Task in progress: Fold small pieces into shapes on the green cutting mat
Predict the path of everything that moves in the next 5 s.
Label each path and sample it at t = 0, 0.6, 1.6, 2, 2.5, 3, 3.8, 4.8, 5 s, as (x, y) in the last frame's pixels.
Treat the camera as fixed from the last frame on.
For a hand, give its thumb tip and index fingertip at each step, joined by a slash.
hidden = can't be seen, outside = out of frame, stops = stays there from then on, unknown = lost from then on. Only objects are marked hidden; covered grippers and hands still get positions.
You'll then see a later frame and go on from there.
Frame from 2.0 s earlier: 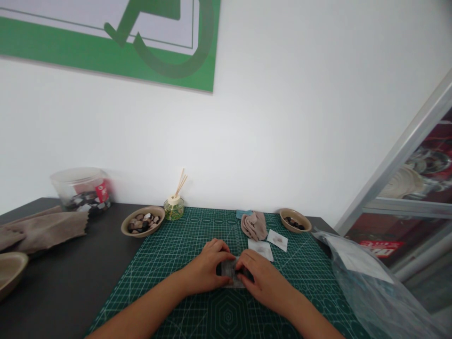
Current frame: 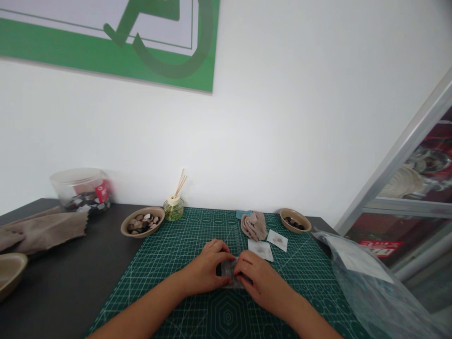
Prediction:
right hand: (242, 275)/(235, 278) (244, 274)/(237, 277) (242, 271)/(236, 274) (244, 271)/(238, 273) (244, 272)/(233, 271) (243, 271)/(236, 272) (245, 271)/(238, 270) (243, 273)/(237, 272) (244, 266)/(237, 264)

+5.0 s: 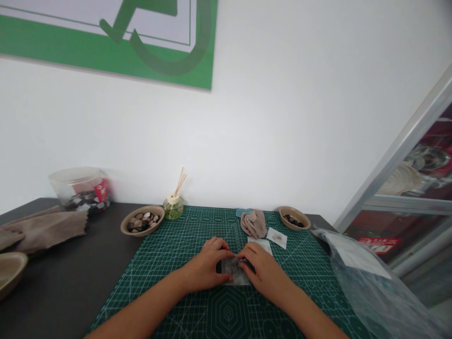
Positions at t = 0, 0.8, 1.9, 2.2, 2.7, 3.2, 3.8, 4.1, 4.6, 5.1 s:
smudged gray sandpaper square: (234, 272) (234, 272) (208, 231) (204, 232) stops
blue-backed white sandpaper square: (261, 246) (261, 246) (244, 253) (240, 260) (242, 260) (238, 260) (239, 260) (231, 248) (235, 262) (237, 264)
left hand: (230, 283)/(238, 261) (230, 282)/(238, 261) (208, 239)/(210, 230) (232, 271)/(240, 250) (235, 273)/(243, 257) (225, 255)/(229, 255) (227, 260)/(228, 258) (216, 255)/(226, 256) (234, 276)/(235, 267) (234, 280)/(245, 257)
right hand: (243, 263)/(236, 261) (244, 266)/(237, 263) (248, 257)/(244, 259) (247, 254)/(242, 253) (249, 247)/(247, 247) (250, 243)/(248, 242) (249, 245)/(247, 245) (252, 242)/(249, 242) (244, 266)/(238, 262) (248, 266)/(241, 265)

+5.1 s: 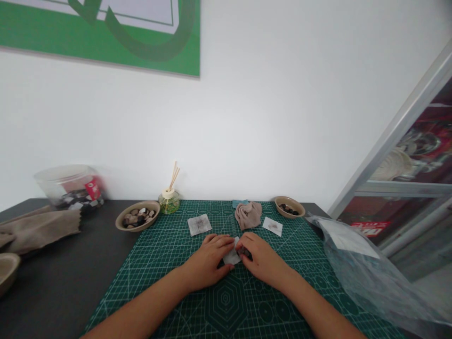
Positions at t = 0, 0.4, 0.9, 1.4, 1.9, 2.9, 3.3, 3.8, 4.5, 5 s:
right hand: (244, 254)/(237, 254) (245, 258)/(237, 259) (244, 257)/(237, 258) (244, 259)/(236, 260) stops

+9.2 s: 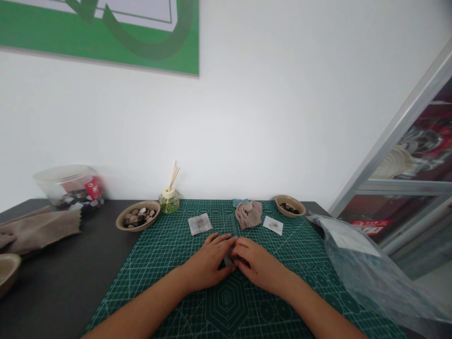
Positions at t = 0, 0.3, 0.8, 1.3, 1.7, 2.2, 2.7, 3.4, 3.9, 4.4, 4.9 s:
right hand: (237, 261)/(232, 264) (242, 258)/(236, 259) (237, 261)/(231, 263) (236, 264)/(228, 266) (244, 257)/(238, 258) (246, 255)/(239, 256) (241, 258)/(236, 260) (245, 257)/(240, 259) (237, 262)/(229, 263) (237, 262)/(232, 263) (239, 260)/(233, 261)

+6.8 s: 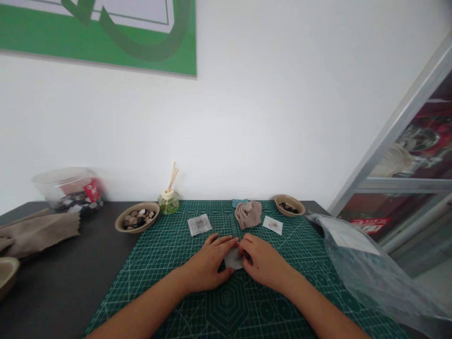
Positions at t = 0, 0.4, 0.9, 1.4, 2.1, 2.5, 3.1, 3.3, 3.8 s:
right hand: (247, 257)/(241, 258) (240, 261)/(232, 261) (236, 265)/(229, 266) (247, 257)/(240, 257) (240, 264)/(234, 264) (250, 261)/(240, 262) (244, 259)/(237, 260) (244, 250)/(236, 254) (241, 261)/(235, 261)

